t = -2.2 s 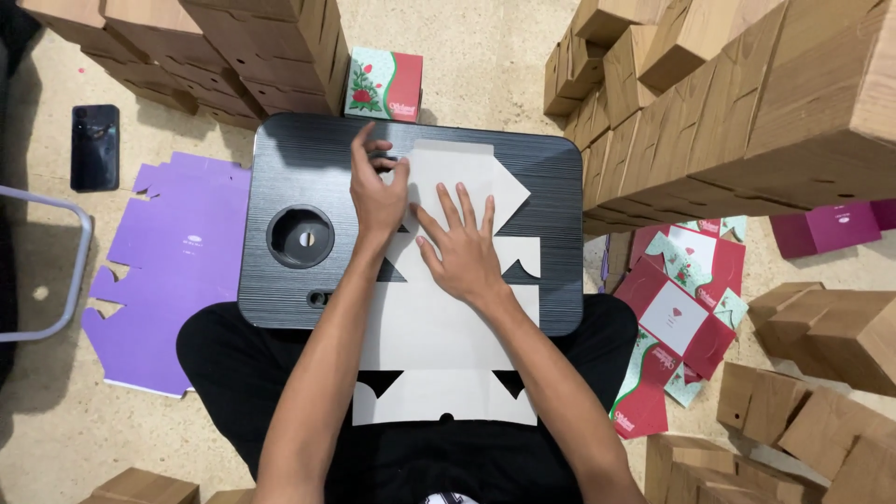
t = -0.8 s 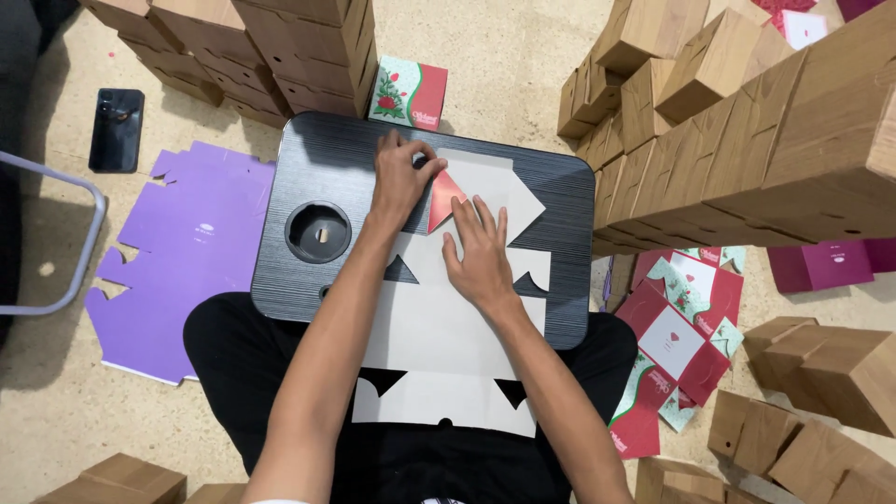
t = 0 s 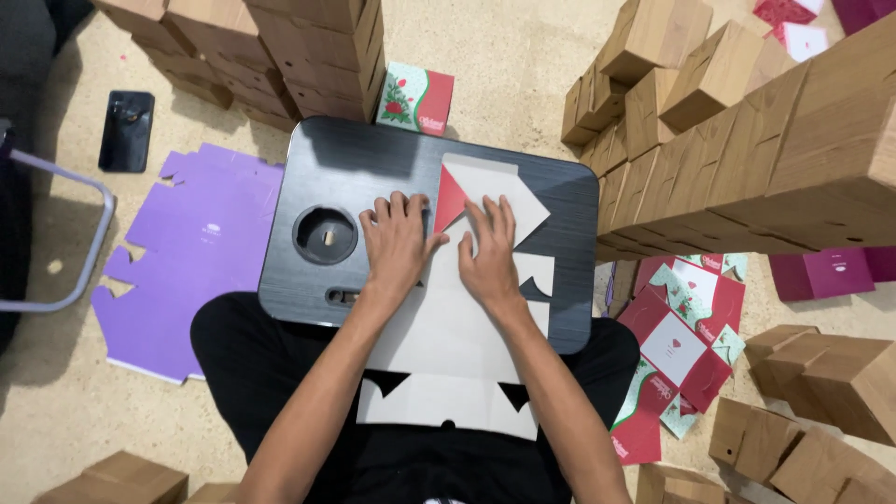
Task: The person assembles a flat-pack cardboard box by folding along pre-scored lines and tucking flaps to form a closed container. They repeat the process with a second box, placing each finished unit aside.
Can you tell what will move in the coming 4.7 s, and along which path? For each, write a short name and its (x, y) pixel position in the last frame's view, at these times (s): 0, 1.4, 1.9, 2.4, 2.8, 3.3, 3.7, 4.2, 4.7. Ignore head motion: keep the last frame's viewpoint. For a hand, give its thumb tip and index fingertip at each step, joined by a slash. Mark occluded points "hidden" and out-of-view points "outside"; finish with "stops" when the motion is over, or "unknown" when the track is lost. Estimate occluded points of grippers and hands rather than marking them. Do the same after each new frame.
white box blank with red and green floral print: (463, 291) (465, 265) (473, 262) (475, 259) (472, 258) (473, 259) (476, 260) (481, 264) (475, 259)
left hand: (445, 237)/(422, 205) (430, 205)/(435, 193) (410, 222)/(436, 217) (433, 237)/(447, 213) (454, 253)/(456, 213) (455, 252)/(455, 213) (459, 256)/(456, 212) (444, 273)/(453, 217) (421, 201)/(387, 167)
right hand: (470, 231)/(468, 198) (536, 206)/(537, 206) (544, 230)/(536, 236) (551, 252)/(518, 254) (442, 270)/(456, 228) (473, 244)/(474, 211) (523, 242)/(528, 213) (551, 241)/(552, 210) (538, 239)/(567, 213)

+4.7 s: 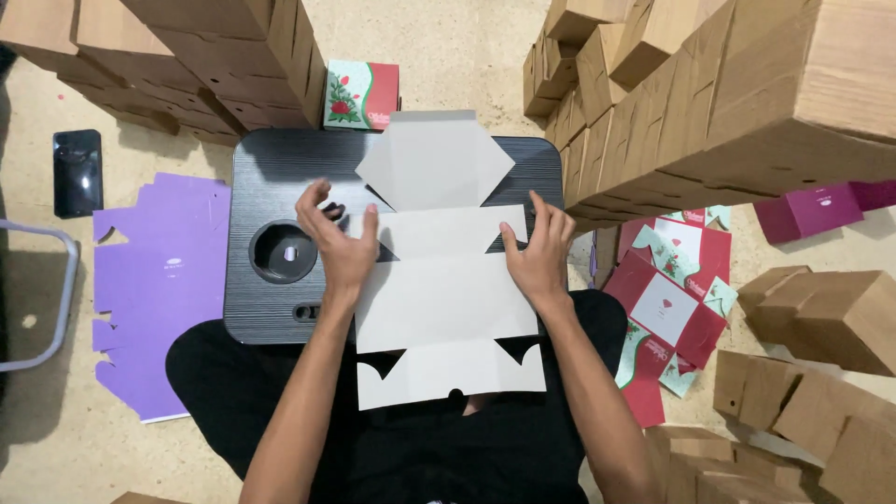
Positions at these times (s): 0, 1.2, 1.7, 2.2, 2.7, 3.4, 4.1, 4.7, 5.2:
left hand: (373, 208)/(332, 179) (461, 283)/(464, 229) (462, 280)/(464, 228) (462, 279)/(464, 229) (459, 276)/(464, 220) (453, 265)/(457, 234) (455, 264)/(457, 234) (452, 268)/(450, 199) (453, 265)/(448, 195)
right hand: (504, 227)/(530, 195) (500, 221)/(507, 204) (501, 202)/(510, 210) (522, 222)/(544, 199) (493, 237)/(473, 219) (469, 240)/(472, 217) (449, 313)/(487, 267) (441, 285)/(465, 236) (446, 271)/(465, 229)

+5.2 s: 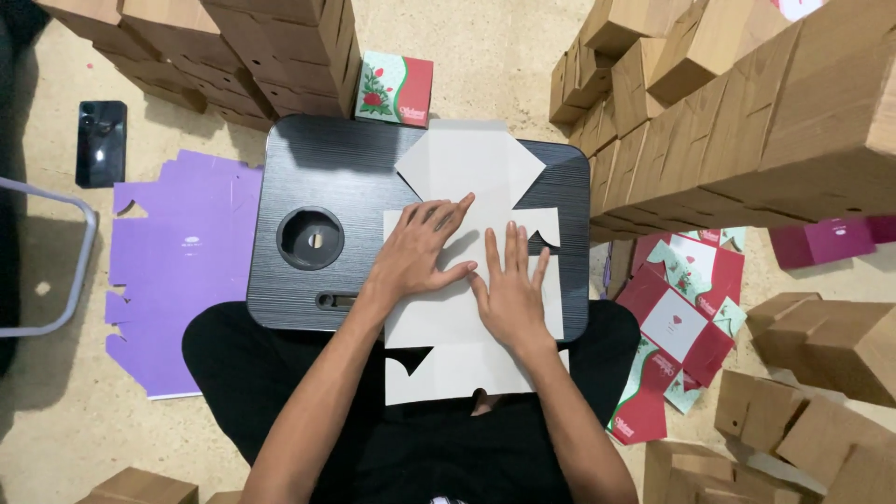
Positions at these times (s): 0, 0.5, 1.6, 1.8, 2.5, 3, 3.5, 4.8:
left hand: (476, 268)/(477, 198) (469, 255)/(474, 213) (437, 217)/(402, 212) (433, 200)/(401, 207) (432, 228)/(445, 223) (440, 226)/(423, 217) (440, 253)/(417, 232) (447, 273)/(429, 228)
right hand: (468, 274)/(489, 233) (459, 272)/(461, 230) (452, 266)/(454, 226) (452, 266)/(455, 226) (452, 265)/(461, 234) (462, 262)/(463, 229) (464, 263)/(473, 229) (462, 248)/(471, 224)

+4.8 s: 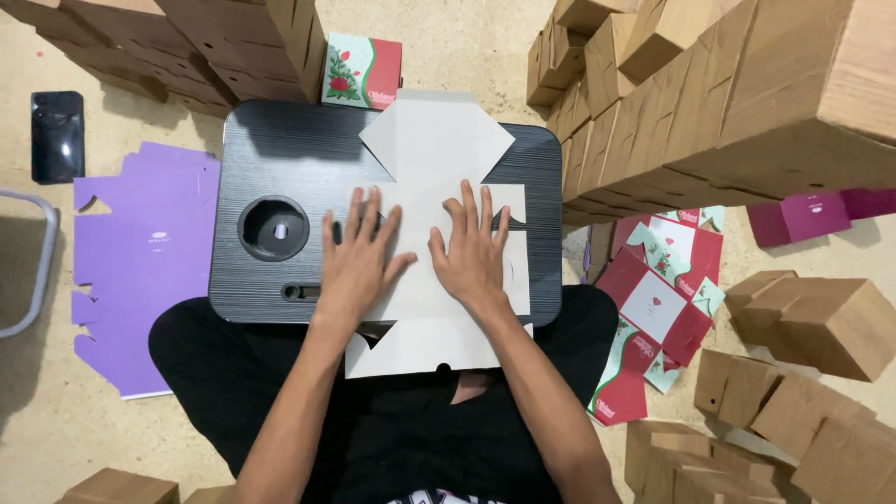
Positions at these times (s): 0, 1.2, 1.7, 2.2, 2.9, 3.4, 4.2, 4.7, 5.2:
left hand: (420, 258)/(401, 212) (463, 285)/(437, 212) (455, 267)/(441, 213) (454, 265)/(439, 211) (439, 249)/(440, 211) (380, 282)/(364, 238) (388, 282)/(393, 253) (423, 247)/(427, 216) (432, 287)/(431, 233)
right hand: (435, 232)/(444, 207) (505, 266)/(528, 234) (463, 293)/(463, 255) (439, 309)/(457, 270) (449, 262)/(459, 225) (448, 262)/(462, 224) (446, 263)/(455, 225) (457, 268)/(454, 228) (453, 270)/(454, 229)

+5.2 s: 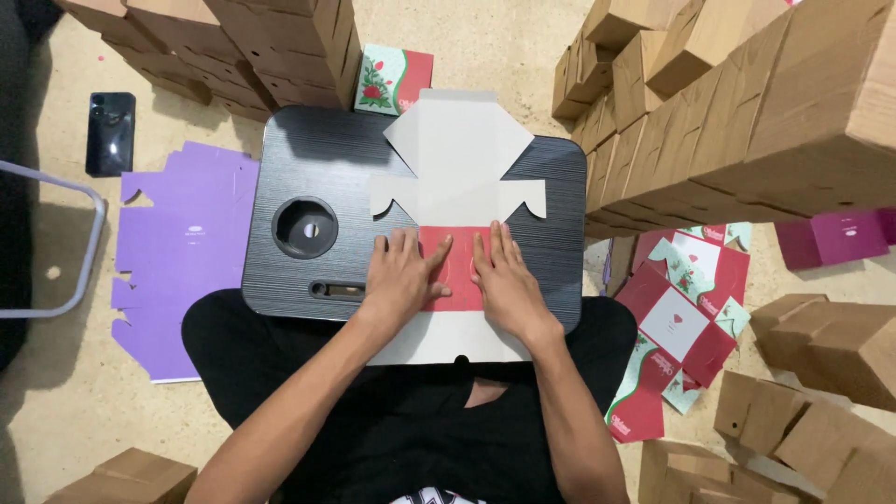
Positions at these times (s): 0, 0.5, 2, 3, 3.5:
white box blank with red and green floral print: (458, 227) (461, 226) (461, 225) (460, 219) (461, 196)
left hand: (450, 292)/(451, 240) (455, 327)/(457, 267) (448, 386)/(452, 318) (452, 293)/(465, 257) (462, 281)/(461, 237)
right hand: (472, 276)/(474, 236) (471, 274)/(475, 236) (491, 371)/(490, 312) (500, 279)/(501, 246) (473, 262)/(499, 217)

